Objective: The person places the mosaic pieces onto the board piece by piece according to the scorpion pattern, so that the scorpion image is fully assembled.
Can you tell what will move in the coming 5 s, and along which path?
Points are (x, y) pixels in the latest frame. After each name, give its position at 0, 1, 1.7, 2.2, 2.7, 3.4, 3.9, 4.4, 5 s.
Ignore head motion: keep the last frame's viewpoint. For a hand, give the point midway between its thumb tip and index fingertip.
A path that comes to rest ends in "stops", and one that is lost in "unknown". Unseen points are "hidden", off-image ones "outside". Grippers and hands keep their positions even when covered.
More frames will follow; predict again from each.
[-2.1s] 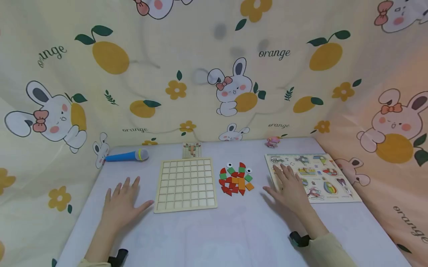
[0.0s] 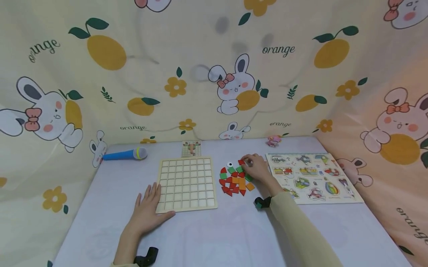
red quarter-circle mosaic piece: (241, 162) (233, 159) (212, 163) (208, 165) stops
right hand: (245, 162) (234, 161) (213, 164) (211, 166) (209, 166) (211, 164) (206, 168) (209, 166) (209, 166)

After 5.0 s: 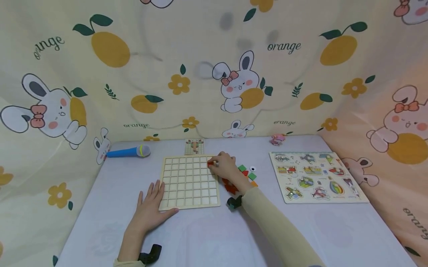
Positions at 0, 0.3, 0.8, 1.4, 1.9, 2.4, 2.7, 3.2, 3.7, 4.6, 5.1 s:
red quarter-circle mosaic piece: (245, 173) (245, 173) (245, 173) (245, 173) (245, 173) (244, 173) (244, 172) (240, 165) (212, 159) (203, 159) (203, 159)
right hand: (212, 164) (211, 162) (243, 154) (252, 164) (251, 171) (248, 173) (249, 173) (243, 165) (217, 158) (208, 158) (208, 158)

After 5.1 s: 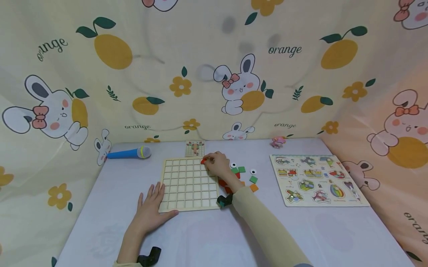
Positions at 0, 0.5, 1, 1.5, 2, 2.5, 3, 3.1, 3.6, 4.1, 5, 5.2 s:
green square mosaic piece: (253, 179) (253, 179) (253, 179) (253, 179) (253, 178) (253, 178) (254, 176) (254, 176) (254, 173) (248, 168) (206, 167) (204, 166)
right hand: (208, 160) (217, 158) (252, 162) (259, 175) (259, 179) (258, 179) (259, 178) (260, 177) (260, 175) (253, 170) (211, 166) (209, 166)

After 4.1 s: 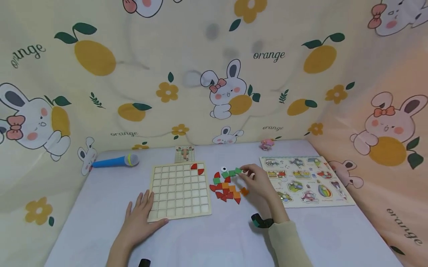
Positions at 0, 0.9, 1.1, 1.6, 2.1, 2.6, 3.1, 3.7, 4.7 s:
green square mosaic piece: (238, 171) (196, 172) stops
white eye mosaic piece: (243, 174) (243, 174) (243, 174) (243, 174) (243, 174) (243, 174) (243, 174) (244, 173) (217, 163)
right hand: (243, 173) (201, 171) (199, 171) (199, 172) (216, 166) (251, 171) (248, 173) (247, 173) (220, 165)

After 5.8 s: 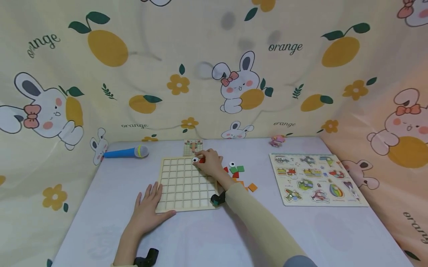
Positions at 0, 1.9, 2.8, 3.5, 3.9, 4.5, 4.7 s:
right hand: (198, 159) (243, 175) (242, 176) (241, 176) (242, 174) (237, 175) (237, 175)

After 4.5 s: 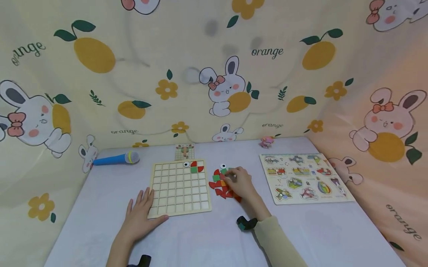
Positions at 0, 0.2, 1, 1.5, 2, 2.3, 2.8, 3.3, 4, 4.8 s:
red square mosaic piece: (223, 177) (223, 177) (223, 176) (222, 176) (206, 172) (193, 170) (188, 169) stops
right hand: (228, 177) (228, 177) (224, 178) (224, 177) (208, 175) (195, 172) (190, 170) (189, 169) (197, 166) (234, 164)

